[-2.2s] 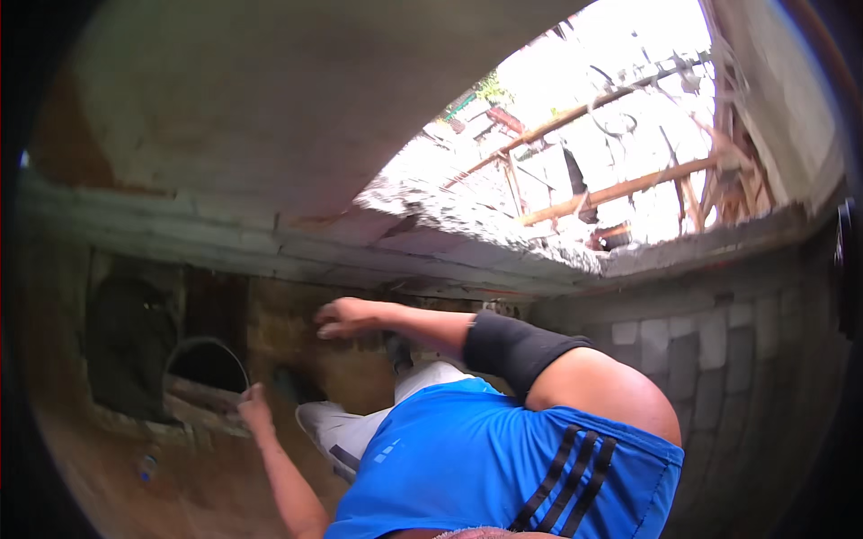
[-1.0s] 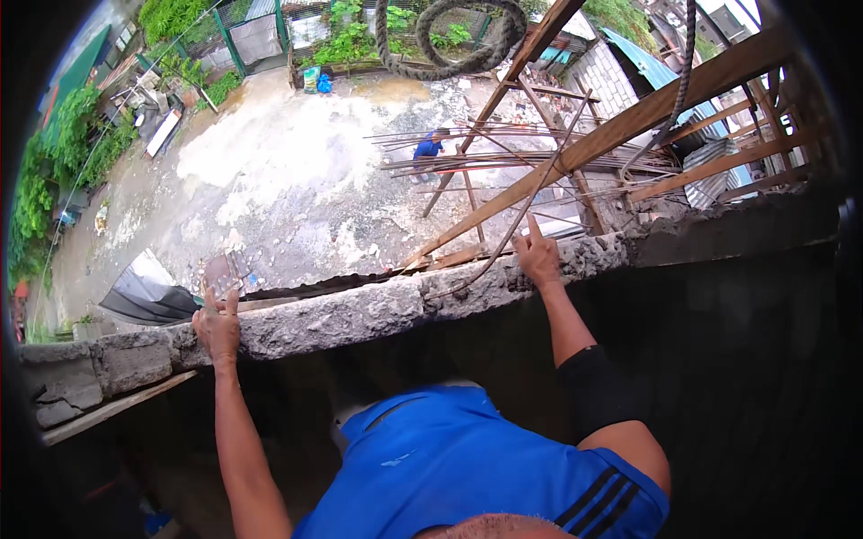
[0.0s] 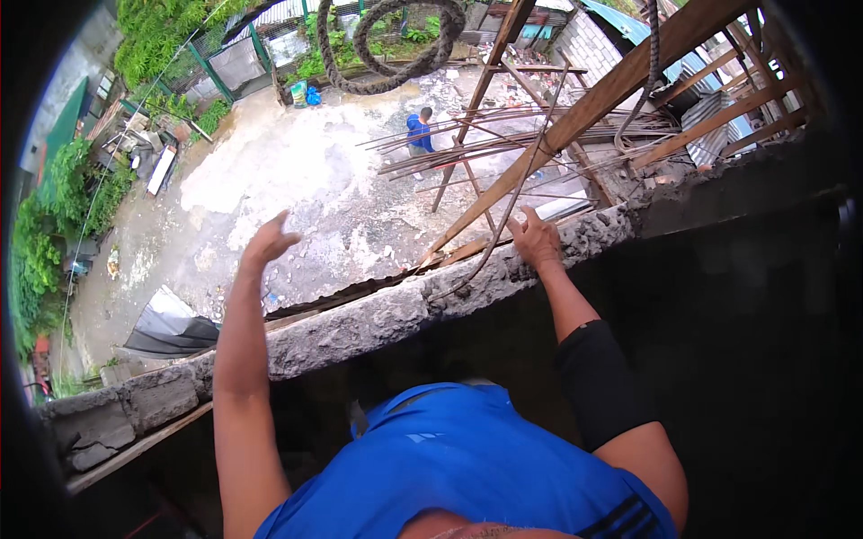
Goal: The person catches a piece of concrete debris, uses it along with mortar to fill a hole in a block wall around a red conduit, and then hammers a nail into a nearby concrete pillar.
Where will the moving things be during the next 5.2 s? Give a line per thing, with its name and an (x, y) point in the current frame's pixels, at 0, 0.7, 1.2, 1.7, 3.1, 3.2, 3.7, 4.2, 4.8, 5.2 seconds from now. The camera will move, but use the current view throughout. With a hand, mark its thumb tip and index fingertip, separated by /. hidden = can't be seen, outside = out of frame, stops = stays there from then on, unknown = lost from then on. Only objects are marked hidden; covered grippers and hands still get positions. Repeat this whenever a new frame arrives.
left hand: (296, 237)/(284, 209) (241, 303)/(222, 296) (244, 313)/(222, 313) stops
right hand: (512, 221)/(524, 207) (503, 215)/(517, 211) (495, 180)/(497, 170) (522, 229)/(527, 217) (524, 230)/(528, 230) stops

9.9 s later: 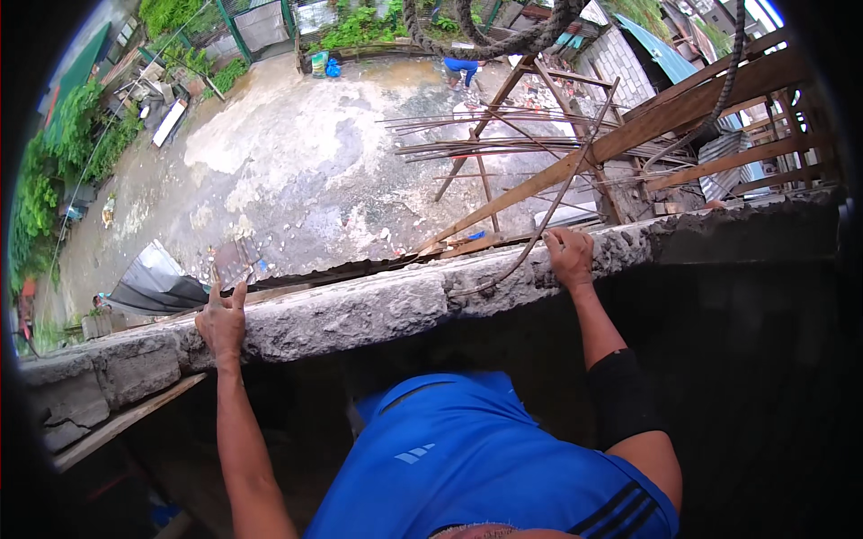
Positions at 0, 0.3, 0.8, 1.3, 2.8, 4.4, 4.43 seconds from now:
left hand: (242, 285)/(219, 286) (241, 286)/(219, 286) (242, 285)/(218, 285) (237, 279)/(214, 279) (247, 266)/(220, 269) (193, 266)/(218, 261) (191, 270)/(217, 264)
right hand: (549, 237)/(553, 237) (548, 238)/(551, 237) (549, 237)/(551, 237) (544, 234)/(546, 235) (549, 227)/(552, 230) (369, 198)/(368, 207) (371, 198)/(371, 207)

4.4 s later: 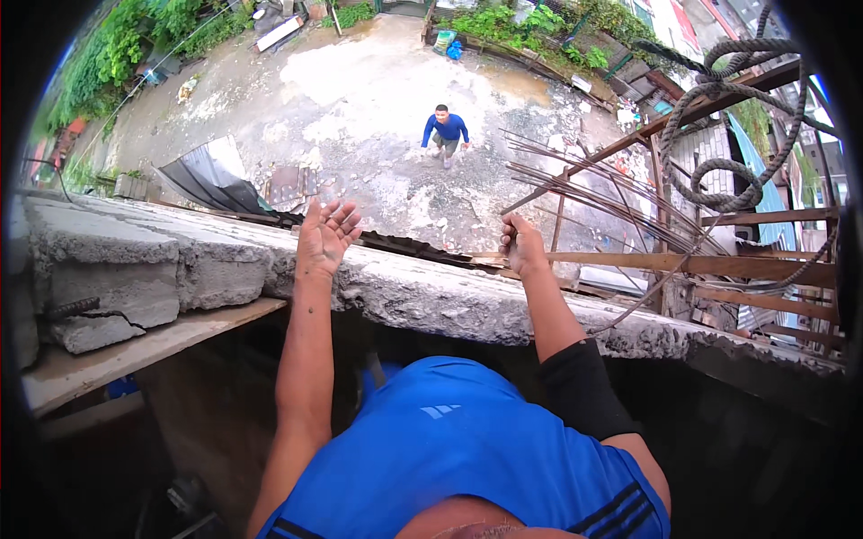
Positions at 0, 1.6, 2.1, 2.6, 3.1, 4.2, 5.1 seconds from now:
flat gray concrete chunk: hidden (286, 46) (537, 378) (635, 322) (653, 351) (653, 351) hidden
left hand: (315, 197)/(339, 201) (138, 87)/outside (432, 276)/(432, 251) (441, 243)/(441, 238) (334, 179)/(357, 181) unknown
right hand: (510, 214)/(505, 220) (398, 7)/outside (555, 365)/(559, 355) (648, 328)/(652, 338) (558, 255)/(533, 251) unknown

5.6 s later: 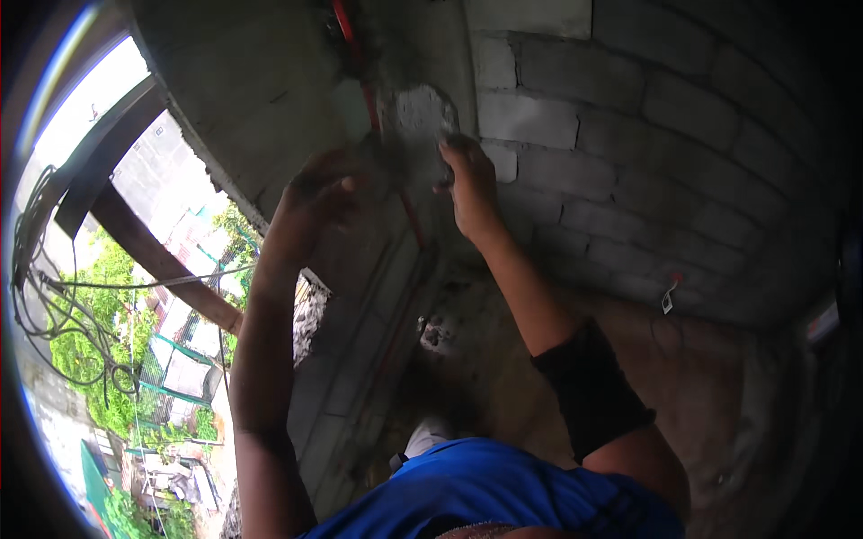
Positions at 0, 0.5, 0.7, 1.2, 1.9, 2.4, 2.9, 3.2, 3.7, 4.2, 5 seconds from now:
small gray concrete chunk: (418, 128) (367, 18) (349, 17) (334, 23) (334, 23) (337, 32) stops
left hand: (352, 180)/(348, 153) (331, 217)/(331, 193) (330, 223)/(322, 198) (348, 138)/(334, 110) (322, 6)/outside (322, 22)/(320, 16) (327, 24)/(329, 12) (327, 26)/(323, 14) (329, 32)/(325, 15) (327, 39)/(329, 13) (323, 42)/(332, 12)
right hand: (445, 141)/(441, 142) (372, 38)/(387, 28) (353, 34)/(367, 25) (337, 42)/(344, 34) (326, 46)/(338, 37) (330, 50)/(347, 32) (330, 52)/(344, 33) (334, 52)/(344, 33) (344, 37)/(341, 28) (341, 51)/(337, 43) (337, 45)/(344, 42)

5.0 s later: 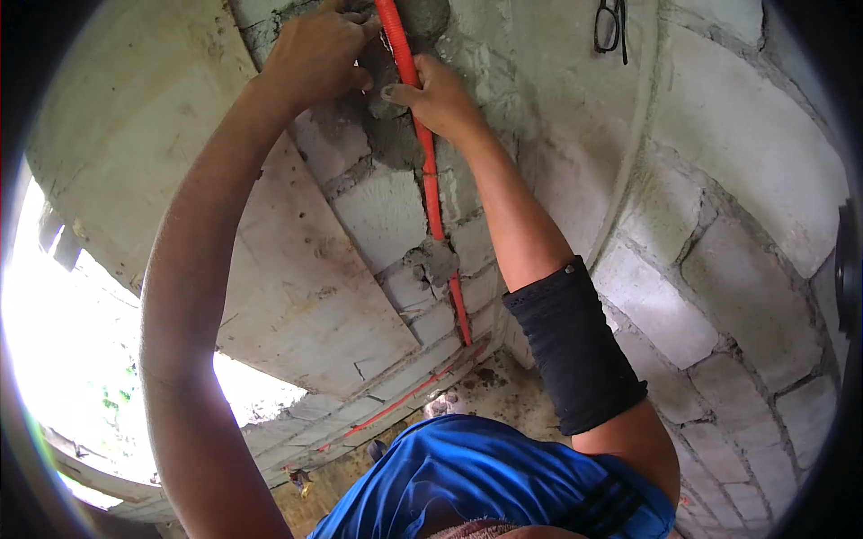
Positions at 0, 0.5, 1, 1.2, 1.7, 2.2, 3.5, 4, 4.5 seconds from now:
small gray concrete chunk: (383, 78) (378, 80) (376, 66) (381, 81) (372, 78) (380, 83) (386, 94) (388, 99) (394, 100)
left hand: (352, 83)/(382, 22) (352, 75)/(382, 18) (359, 69)/(366, 23) (362, 67)/(370, 23) (363, 57)/(376, 24) (369, 63)/(376, 18) (368, 76)/(364, 51) (382, 87)/(376, 55) (398, 98)/(381, 57)
right hand: (383, 92)/(405, 84) (379, 92)/(397, 84) (387, 78)/(419, 51) (370, 112)/(402, 72) (372, 92)/(391, 61) (457, 41)/(477, 29) outside outside outside/(358, 17)

